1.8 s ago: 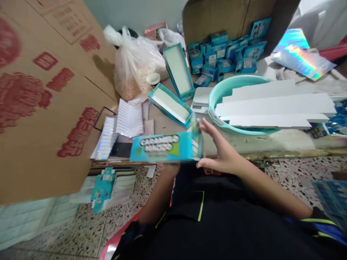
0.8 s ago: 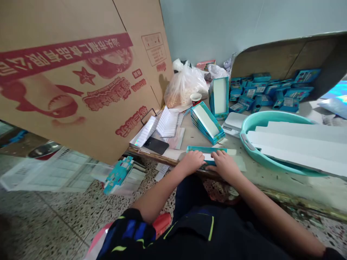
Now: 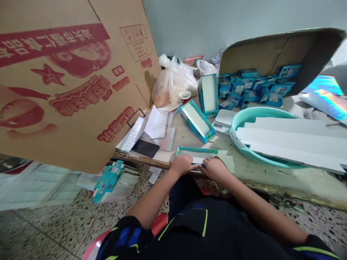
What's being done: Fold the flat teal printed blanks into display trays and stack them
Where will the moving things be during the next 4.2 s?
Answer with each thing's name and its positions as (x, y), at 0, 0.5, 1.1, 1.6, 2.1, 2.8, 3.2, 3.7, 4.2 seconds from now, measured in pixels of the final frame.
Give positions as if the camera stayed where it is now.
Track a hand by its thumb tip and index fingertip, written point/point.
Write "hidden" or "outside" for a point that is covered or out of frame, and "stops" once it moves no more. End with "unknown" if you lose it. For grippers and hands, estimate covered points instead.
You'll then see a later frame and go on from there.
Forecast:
teal printed display tray: (198, 157) (233, 167) (234, 159) (227, 169) (213, 153) (211, 157) (211, 158) (206, 164) (205, 148)
left hand: (201, 165)/(190, 165) (204, 162)/(208, 162) (227, 147)/(220, 131) (222, 142)/(221, 138) unknown
right hand: (200, 167)/(204, 168) (237, 158)/(258, 135) (260, 132)/(238, 139) (248, 140)/(238, 135) (223, 158)/(220, 141) (218, 176)/(213, 176) (212, 181)/(206, 177) (206, 187)/(205, 189) (199, 184)/(200, 177)

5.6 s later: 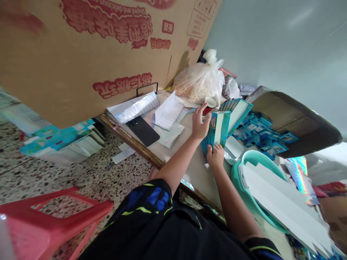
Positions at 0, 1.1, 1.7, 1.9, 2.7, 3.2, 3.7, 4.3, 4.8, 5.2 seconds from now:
teal printed display tray: (219, 131) (232, 141) (232, 142) (232, 142) (233, 141) (235, 140) (232, 139) (231, 139) (223, 131) (221, 130)
stack of nested teal trays: (212, 135) (220, 143) (221, 143) (221, 144) (222, 143) (224, 143) (222, 142) (223, 142) (219, 134) (219, 133)
left hand: (212, 114)/(213, 106) (205, 124)/(206, 129) (204, 138)/(207, 129) (204, 138)/(207, 128) (205, 136)/(207, 136) (209, 138)/(211, 134) (222, 140)/(221, 129) (223, 143)/(225, 129) (217, 132)/(222, 119) (213, 140)/(216, 128)
right hand: (210, 145)/(209, 153) (224, 155)/(229, 167) (227, 157)/(226, 164) (227, 157)/(225, 163) (227, 154)/(227, 164) (228, 154)/(225, 162) (223, 155)/(223, 165) (219, 156)/(219, 165) (207, 157)/(208, 151) (265, 199)/(262, 196)

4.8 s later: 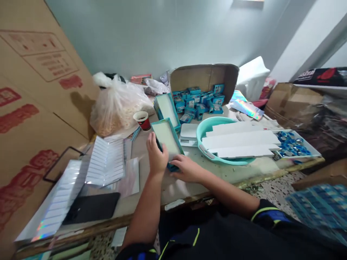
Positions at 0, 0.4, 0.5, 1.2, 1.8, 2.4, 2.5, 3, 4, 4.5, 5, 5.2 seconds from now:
teal printed display tray: (167, 139) (183, 159) stops
stack of nested teal trays: (167, 144) (188, 167) stops
teal printed display tray blank: hidden (245, 143) (246, 142) (249, 138) (213, 165) (206, 170) (215, 174) (219, 163) (200, 173) (213, 189) (183, 182) (193, 181)
left hand: (164, 144)/(156, 133) (162, 158)/(152, 150) (163, 163)/(154, 155) (161, 171)/(158, 164) (183, 202)/(168, 141) (204, 174)/(183, 140) (200, 167)/(183, 143) (213, 188)/(199, 179) (203, 199)/(191, 186) (205, 224)/(211, 210) (199, 214)/(184, 191) (198, 203)/(194, 192)
right hand: (174, 171)/(171, 165) (234, 156)/(232, 154) (237, 156)/(234, 156) (240, 143)/(229, 138) (267, 143)/(257, 122) (211, 167)/(215, 134) (231, 172)/(225, 140) (244, 167)/(224, 148) (212, 208)/(207, 207) (215, 237)/(207, 240) (216, 245)/(208, 240) (224, 200)/(215, 203)

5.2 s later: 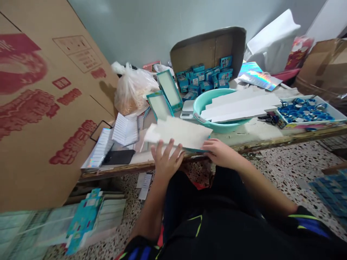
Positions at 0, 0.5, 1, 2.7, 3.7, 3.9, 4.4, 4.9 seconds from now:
teal printed display tray blank: (178, 135) (184, 141) (185, 143) (179, 129) (195, 146) (196, 147) (198, 135) (186, 128)
left hand: (183, 153)/(176, 141) (189, 161)/(182, 154) (186, 154)/(184, 154) (157, 142)/(149, 136) (189, 159)/(181, 156) (189, 159)/(180, 157) (183, 159)/(183, 149) (184, 134)/(173, 120)
right hand: (204, 151)/(197, 154) (190, 158)/(191, 146) (189, 152)/(194, 149) (194, 144)/(193, 126) (191, 156)/(198, 155) (190, 157)/(196, 156) (205, 141)/(216, 117) (196, 132)/(199, 110)

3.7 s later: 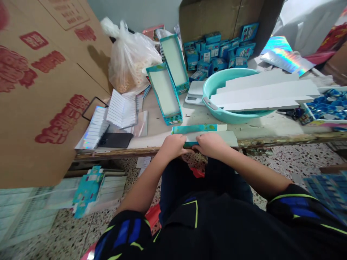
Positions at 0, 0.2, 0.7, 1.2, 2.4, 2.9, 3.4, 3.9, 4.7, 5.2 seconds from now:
teal printed display tray blank: (200, 136) (200, 137) (208, 125) (197, 116) (197, 131) (201, 130) (198, 135) (189, 137) (193, 137) (193, 138)
left hand: (192, 150)/(183, 145) (192, 149)/(182, 147) (187, 152)/(187, 140) (192, 124)/(180, 104) (193, 144)/(193, 136) (192, 143)/(197, 137) (187, 151)/(181, 151) (179, 150)/(179, 148) (192, 151)/(185, 148) (194, 152)/(188, 151)
right hand: (194, 146)/(201, 146) (193, 148)/(200, 147) (217, 134)/(239, 105) (208, 122)/(217, 93) (202, 152)/(194, 144) (199, 159)/(198, 146) (191, 151)/(193, 145) (205, 146)/(206, 142) (195, 152)/(205, 146) (196, 150)/(205, 146)

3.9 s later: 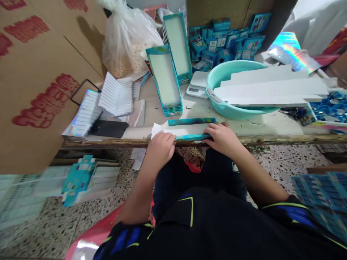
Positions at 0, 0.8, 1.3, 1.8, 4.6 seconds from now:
teal printed display tray blank: (188, 130) (191, 131) (192, 132) (168, 135) (165, 52)
left hand: (176, 143)/(176, 141) (190, 144)/(183, 141) (192, 146)/(186, 145) (167, 141)/(147, 115) (158, 88)/(157, 84)
right hand: (204, 140)/(206, 136) (193, 146)/(204, 140) (194, 144)/(204, 140) (190, 156)/(181, 134) (167, 95)/(162, 97)

